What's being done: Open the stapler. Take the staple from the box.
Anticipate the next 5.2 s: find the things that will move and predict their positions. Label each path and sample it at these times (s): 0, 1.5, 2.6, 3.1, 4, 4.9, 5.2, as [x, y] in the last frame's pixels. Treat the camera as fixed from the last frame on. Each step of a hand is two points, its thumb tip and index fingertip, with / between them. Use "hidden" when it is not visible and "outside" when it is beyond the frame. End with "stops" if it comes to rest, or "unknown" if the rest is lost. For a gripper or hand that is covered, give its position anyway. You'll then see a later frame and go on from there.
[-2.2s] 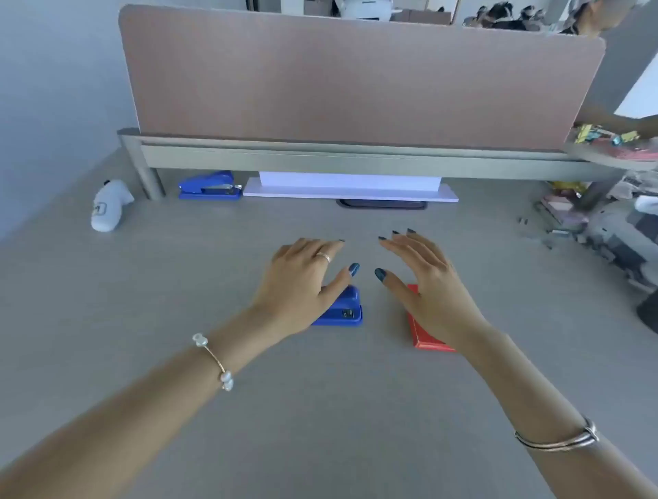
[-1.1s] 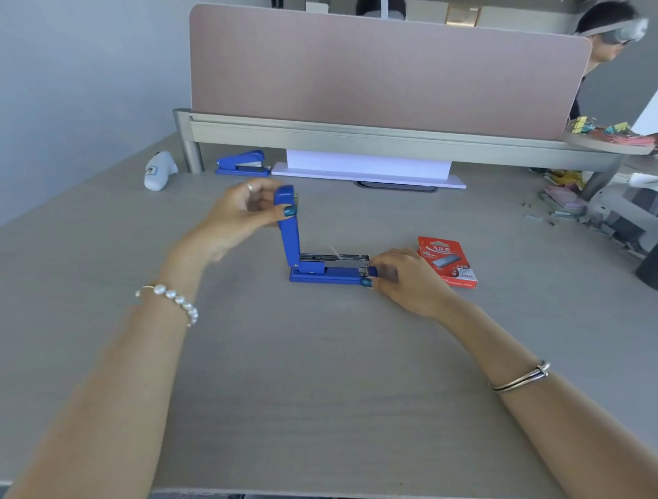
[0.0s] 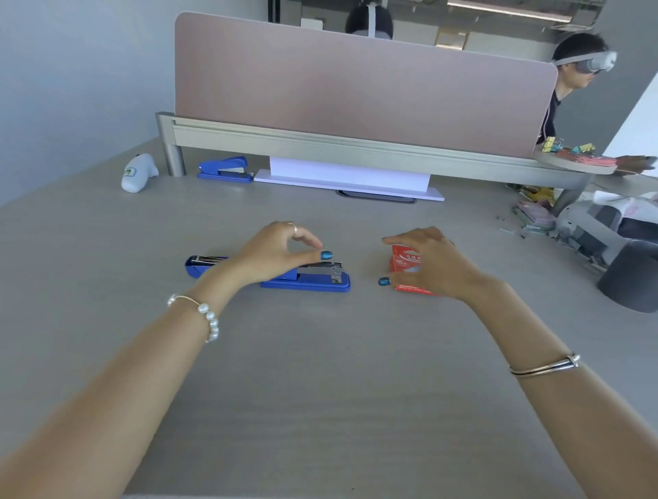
red staple box: [410, 270] [391, 274] [397, 269] stops
left hand: [324, 254]/[324, 249] [371, 262]/[377, 263] [373, 273]/[390, 262] [380, 277]/[384, 269] [374, 268]/[382, 267] [368, 246]/[369, 250] [369, 254]/[367, 255]
right hand: [383, 278]/[384, 239] [389, 293]/[388, 278] [390, 286]/[385, 267] stops

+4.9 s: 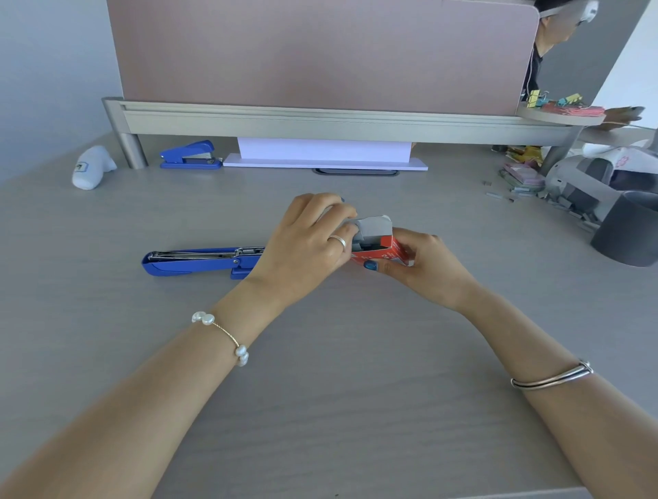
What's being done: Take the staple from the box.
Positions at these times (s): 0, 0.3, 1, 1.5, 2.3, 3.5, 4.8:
red staple box: [376, 244] [377, 247] [381, 248] [384, 248] [397, 234] [374, 250] [390, 250]
silver staple strip: hidden hidden [346, 252] [352, 248] [343, 291] stops
left hand: [342, 222]/[344, 227] [344, 232]/[342, 233] [350, 250]/[344, 247] [358, 245]/[350, 242] [355, 299]/[349, 294] [349, 238]/[369, 231] [339, 230]/[341, 207]
right hand: [369, 263]/[364, 244] [369, 265]/[365, 244] [370, 266]/[365, 248] [369, 264]/[368, 249] [394, 245]/[394, 234] [366, 268]/[359, 246] [384, 263]/[374, 239]

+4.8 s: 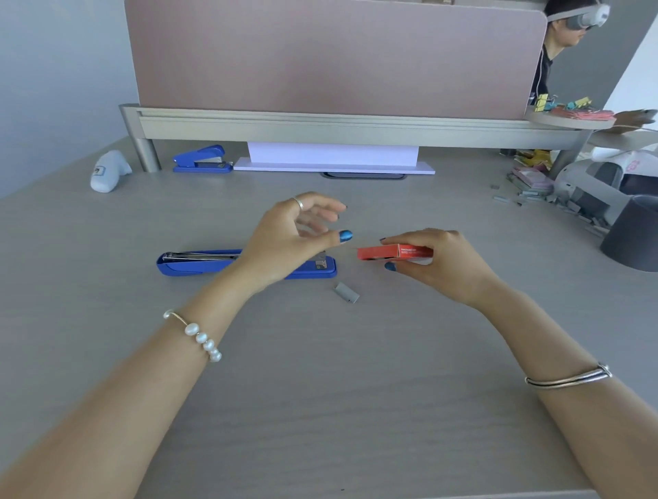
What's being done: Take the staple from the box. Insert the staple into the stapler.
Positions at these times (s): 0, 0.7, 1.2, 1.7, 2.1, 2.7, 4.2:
red staple box: [395, 252] [374, 266] [363, 258] stops
silver staple strip: [347, 292] [347, 292] [342, 285] [355, 269] [330, 251] [300, 248] [296, 247]
left hand: [346, 232]/[348, 210] [336, 293]/[353, 275] [338, 290]/[345, 285] [312, 260]/[313, 255] [283, 239]/[293, 222] [283, 250]/[297, 237] [287, 252]/[301, 245]
right hand: [390, 265]/[381, 242] [371, 274]/[368, 266] [351, 286]/[344, 289] [364, 278]/[361, 270] [348, 256]/[336, 250] [324, 249]/[312, 243] [325, 248]/[311, 242]

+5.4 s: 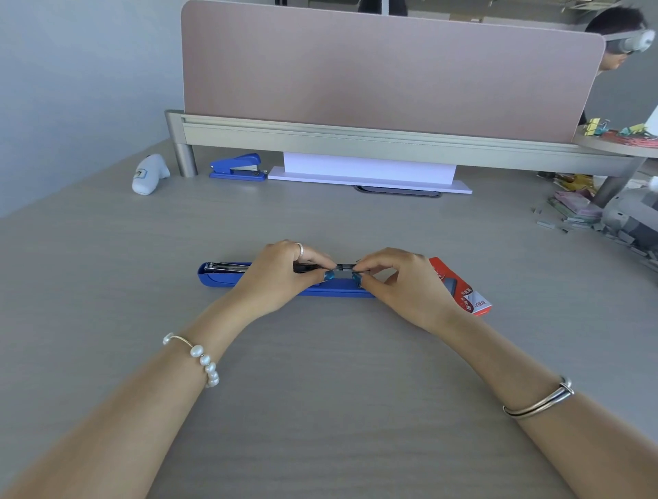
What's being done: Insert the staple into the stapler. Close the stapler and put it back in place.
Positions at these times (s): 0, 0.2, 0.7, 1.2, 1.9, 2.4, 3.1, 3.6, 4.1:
blue stapler: [314, 283] [314, 279] [313, 279] [321, 278] [340, 275] [341, 278] [340, 274] [339, 275] [341, 262]
red staple box: [458, 288] [458, 288] [458, 288] [458, 288] [458, 288] [458, 288] [458, 288] [478, 301] [470, 264]
left hand: [324, 271]/[338, 263] [325, 280]/[335, 251] [243, 294]/[247, 246] [323, 240]/[312, 183] [338, 267]/[352, 252] [341, 272]/[353, 259] [342, 273]/[348, 252] [335, 285]/[348, 251] [328, 270]/[350, 240]
right hand: [363, 276]/[352, 269] [363, 279]/[355, 264] [374, 281]/[360, 257] [384, 267]/[362, 254] [397, 264]/[368, 254] [393, 265]/[367, 263] [413, 263]/[405, 258] [442, 329]/[429, 285] [430, 299]/[430, 272]

